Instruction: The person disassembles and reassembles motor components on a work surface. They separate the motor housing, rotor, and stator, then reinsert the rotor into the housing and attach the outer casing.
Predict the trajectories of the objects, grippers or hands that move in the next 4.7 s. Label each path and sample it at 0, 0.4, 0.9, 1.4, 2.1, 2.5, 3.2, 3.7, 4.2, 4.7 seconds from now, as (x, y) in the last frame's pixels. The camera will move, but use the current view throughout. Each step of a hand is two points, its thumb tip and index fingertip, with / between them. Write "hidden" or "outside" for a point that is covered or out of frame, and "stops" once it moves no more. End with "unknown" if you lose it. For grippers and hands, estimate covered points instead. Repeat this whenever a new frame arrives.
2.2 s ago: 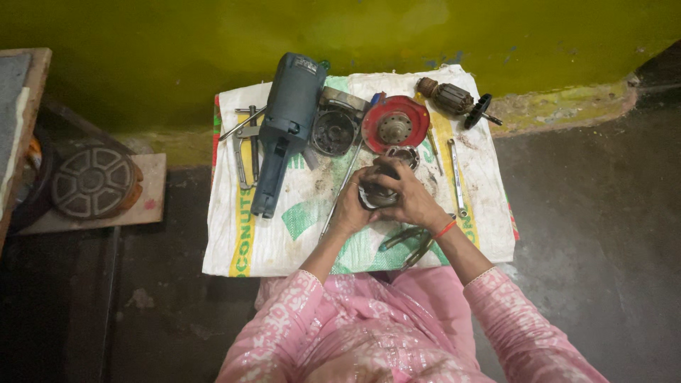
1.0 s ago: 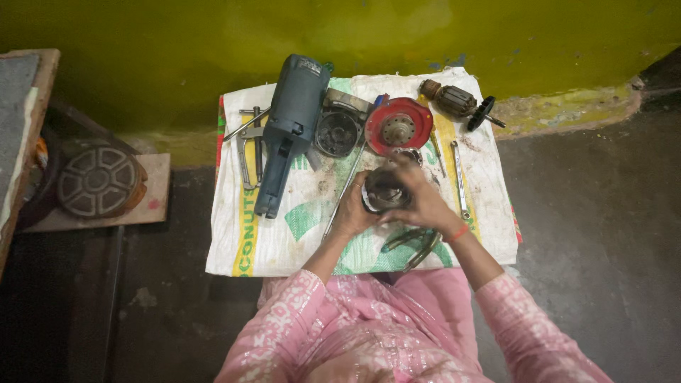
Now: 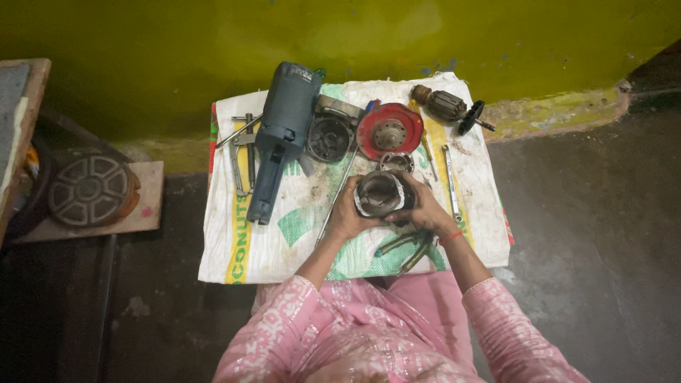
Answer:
green-handled pliers: (411, 246) (411, 246) (411, 246) (418, 220) (438, 187) (415, 188) (414, 192) (411, 191) (424, 181) (428, 200)
left hand: (386, 222)/(364, 178) (381, 218)/(365, 177) (381, 213)/(360, 172) stops
right hand: (388, 223)/(387, 171) (385, 219)/(388, 172) (413, 192)/(429, 183) (393, 231)/(429, 206) (441, 210)/(441, 186) (415, 205)/(414, 185) (416, 198)/(417, 179) (409, 196)/(412, 177) (428, 189)/(428, 172) (440, 232)/(433, 193)

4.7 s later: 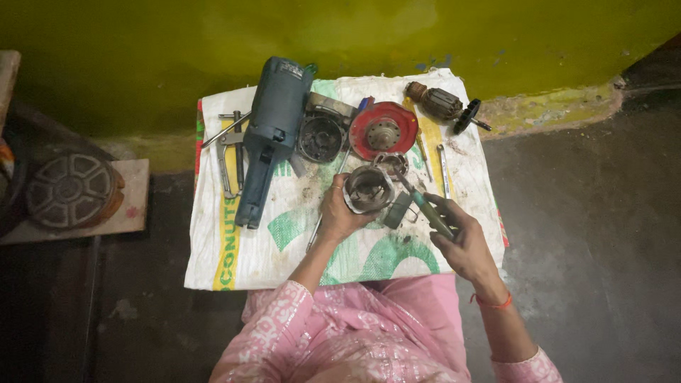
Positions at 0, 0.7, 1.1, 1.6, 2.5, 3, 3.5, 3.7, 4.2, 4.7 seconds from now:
green-handled pliers: (425, 205) (418, 208) (382, 233) (423, 198) (430, 185) (425, 185) (428, 184) (420, 186) (409, 207) (422, 197)
right hand: (436, 238)/(430, 197) (433, 233)/(426, 200) (383, 252)/(383, 219) (426, 211)/(428, 195) (424, 202)/(424, 190) (418, 201)/(417, 193) (428, 195)/(429, 186) (426, 197)/(429, 184) (410, 219)/(413, 204) (416, 212)/(424, 195)

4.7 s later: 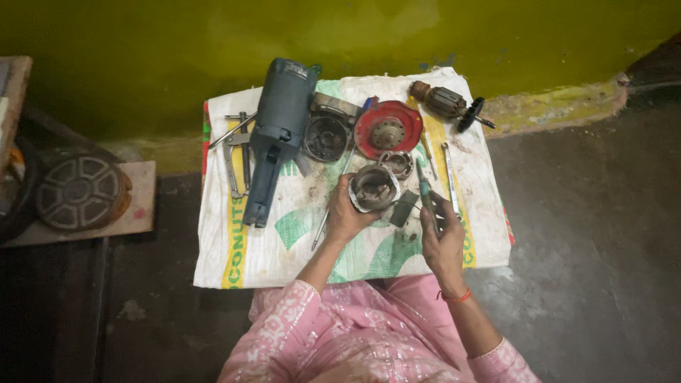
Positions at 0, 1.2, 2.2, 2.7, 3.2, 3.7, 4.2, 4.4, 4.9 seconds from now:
green-handled pliers: (426, 194) (366, 182) (446, 170) (425, 183) (427, 176) (431, 178) (432, 180) (433, 193) (433, 193)
left hand: (382, 209)/(355, 174) (380, 210)/(357, 177) (383, 206)/(357, 172) (382, 212)/(367, 152) (385, 203)/(379, 165) (391, 203)/(377, 154) (386, 200)/(374, 147) (383, 199)/(365, 148) (371, 202)/(364, 159)
right hand: (421, 209)/(428, 192) (400, 208)/(382, 192) (446, 192)/(459, 174) (431, 199)/(442, 193) (425, 188)/(428, 185) (432, 189)/(433, 192) (427, 190)/(434, 186) (412, 195)/(419, 180) (372, 222)/(396, 191)

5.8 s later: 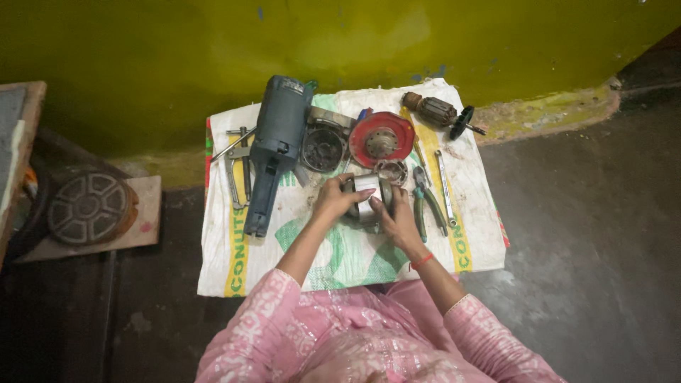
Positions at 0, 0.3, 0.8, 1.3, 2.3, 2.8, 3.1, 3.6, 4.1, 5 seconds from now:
cylindrical metal motor stator: (367, 198) (365, 195) (364, 193) (363, 193) (362, 195) (358, 187) (354, 184) (353, 184) (356, 191) (349, 190)
left hand: (372, 194)/(351, 175) (372, 200)/(342, 173) (386, 219)/(348, 170) (382, 223)/(349, 172) (365, 232)/(340, 171) (369, 208)/(338, 173) (367, 205)/(340, 173) (364, 207)/(338, 175) (366, 209)/(338, 179) (360, 204)/(337, 180)
right hand: (374, 204)/(389, 184) (408, 198)/(398, 182) (394, 207)/(393, 182) (392, 208)/(390, 180) (390, 206)/(391, 186) (391, 212)/(394, 193) (385, 214)/(389, 199) (384, 216)/(390, 202) (384, 214)/(390, 201) (326, 122)/(333, 114)

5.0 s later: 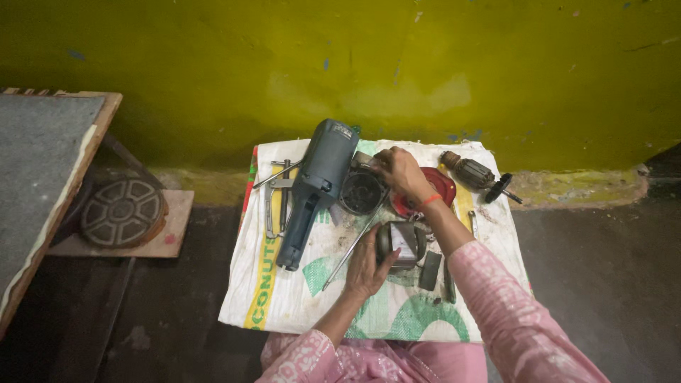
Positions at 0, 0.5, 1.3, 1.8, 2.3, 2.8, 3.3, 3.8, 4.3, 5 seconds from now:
cylindrical metal motor stator: (402, 244) (400, 240) (424, 269) stops
grey metal gear housing: (365, 185) (371, 179) (366, 203) (355, 210) (364, 211) (364, 210) (374, 209) (372, 206) (369, 204) (349, 208)
motor rotor with black fan: (477, 176) (477, 176) (477, 176) (472, 176) (474, 181) (485, 237) (435, 256) (435, 254) (430, 252) (415, 243)
left hand: (398, 252)/(376, 223) (398, 252)/(378, 224) (374, 233)/(360, 201) (334, 220)/(351, 209) (333, 208)/(360, 194) (336, 209)/(366, 196) (349, 216)/(373, 199) (352, 215)/(374, 200) (355, 212)/(372, 196) (341, 220)/(347, 206)
right hand: (373, 165)/(380, 157) (372, 154)/(379, 154) (410, 188)/(407, 186) (475, 195)/(523, 157) (474, 197)/(496, 186) (492, 276)/(516, 250) (450, 295)/(475, 265) (450, 287)/(466, 264) (442, 285)/(470, 255) (420, 271)/(450, 235)

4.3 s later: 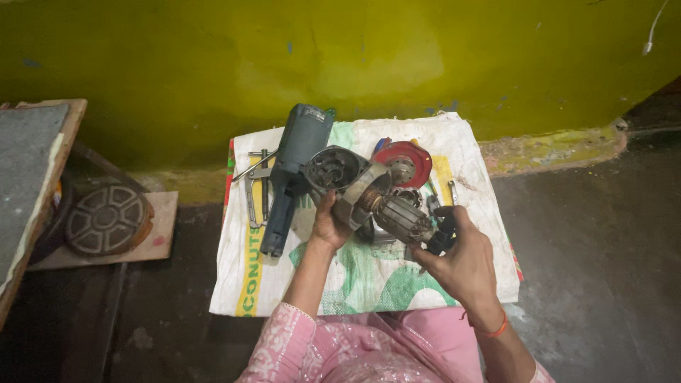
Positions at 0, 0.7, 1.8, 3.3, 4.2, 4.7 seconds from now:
cylindrical metal motor stator: (380, 232) (380, 232) (380, 232) (380, 232) (355, 230) (356, 232)
grey metal gear housing: (347, 183) (329, 190) (317, 208) stops
motor rotor with black fan: (403, 219) (390, 214) (375, 237) (431, 207) stops
left hand: (332, 191)/(349, 175) (321, 201)/(327, 188) (317, 228)/(321, 213) (308, 212)/(317, 200) (302, 213)/(324, 199) (307, 215)/(317, 203)
right hand: (415, 248)/(440, 216) (397, 239)/(422, 202) (382, 263)/(410, 231) (426, 223)/(460, 208) (382, 241)/(369, 193) (370, 245)/(374, 182)

